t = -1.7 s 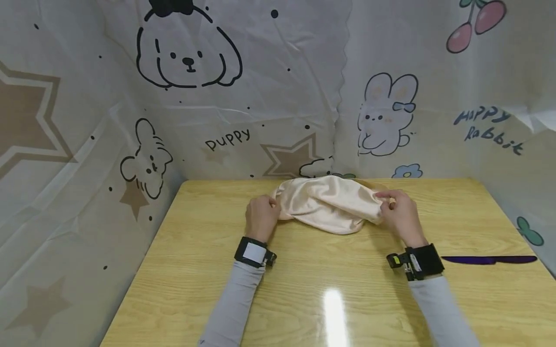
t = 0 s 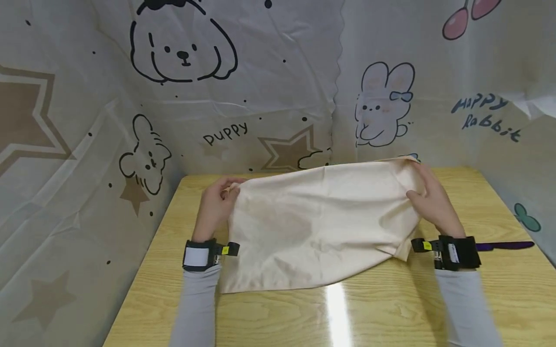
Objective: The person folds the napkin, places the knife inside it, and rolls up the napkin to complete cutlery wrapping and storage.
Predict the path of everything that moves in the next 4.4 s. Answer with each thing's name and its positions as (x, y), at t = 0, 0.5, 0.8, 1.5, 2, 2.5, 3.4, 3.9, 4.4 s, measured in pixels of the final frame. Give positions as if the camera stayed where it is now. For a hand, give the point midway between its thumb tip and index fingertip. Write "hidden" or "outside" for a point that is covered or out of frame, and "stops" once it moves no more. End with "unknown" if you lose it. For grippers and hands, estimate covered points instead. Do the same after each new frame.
peach satin napkin: (320, 224) (321, 225) (325, 225) (323, 225) (320, 232) (326, 240) (334, 257) stops
left hand: (237, 185) (236, 208) (257, 214) (240, 229) (230, 248) (229, 253) (242, 287) (242, 291) (241, 272)
right hand: (399, 175) (393, 201) (396, 205) (401, 231) (397, 238) (412, 243) (426, 292) (429, 293) (408, 275)

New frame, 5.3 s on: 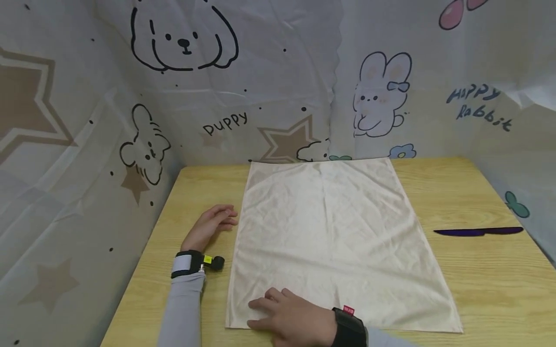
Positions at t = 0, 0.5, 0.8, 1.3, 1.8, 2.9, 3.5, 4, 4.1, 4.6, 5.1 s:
peach satin napkin: (333, 245) (332, 247) (332, 247) (332, 242) (342, 235) (361, 214) (361, 214) (362, 215) (362, 215) (366, 210) (368, 208)
left hand: (228, 208) (229, 208) (229, 208) (228, 208) (229, 208) (228, 207) (228, 207) (228, 207) (228, 207) (256, 199) (276, 185)
right hand: (256, 326) (248, 332) (240, 326) (254, 273) (323, 198) (376, 169) (380, 170) (382, 169) (381, 168) (420, 242) (443, 285)

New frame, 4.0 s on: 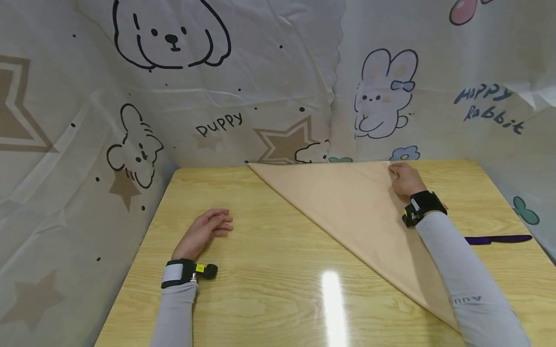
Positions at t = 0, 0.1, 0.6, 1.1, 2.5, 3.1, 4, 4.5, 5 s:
peach satin napkin: (362, 219) (363, 220) (367, 216) (369, 214) (314, 233) stops
left hand: (223, 212) (223, 212) (252, 203) (274, 188) (195, 254) (180, 260) (180, 261) (180, 262) (176, 267)
right hand: (384, 172) (384, 171) (424, 251) (448, 298) (434, 257) (445, 260) (444, 260) stops

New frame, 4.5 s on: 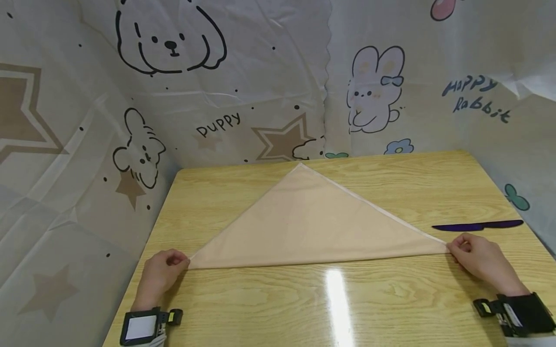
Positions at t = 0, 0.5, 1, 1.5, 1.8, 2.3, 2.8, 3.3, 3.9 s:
purple table knife: (479, 226) (479, 226) (479, 226) (473, 224) (464, 221) (387, 226) (312, 255) (298, 257) (299, 257)
right hand: (438, 244) (439, 243) (462, 232) (471, 225) (461, 226) (385, 228) (313, 254) (299, 255) (349, 250)

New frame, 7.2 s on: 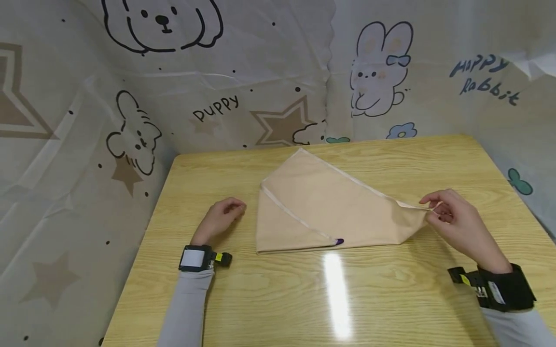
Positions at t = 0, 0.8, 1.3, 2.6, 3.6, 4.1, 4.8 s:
peach satin napkin: (318, 206) (303, 201) (303, 204) (302, 203) (301, 197) stops
left hand: (241, 204) (238, 205) (238, 205) (271, 244) (272, 231) (274, 226) (284, 235)
right hand: (412, 208) (269, 222) (246, 245) (313, 244) (309, 233) (307, 228) (307, 226)

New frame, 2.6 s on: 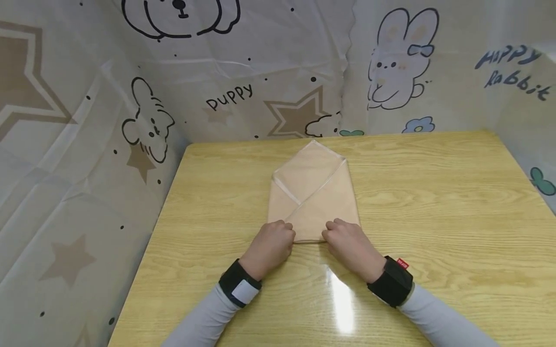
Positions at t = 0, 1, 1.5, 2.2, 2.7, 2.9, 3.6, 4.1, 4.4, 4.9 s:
left hand: (281, 237) (283, 223) (286, 219) (295, 228) (294, 225) (296, 221) (295, 217) stops
right hand: (324, 237) (320, 227) (319, 222) (318, 220) (319, 225) (318, 222) (317, 218) (317, 217) (318, 216) (322, 217)

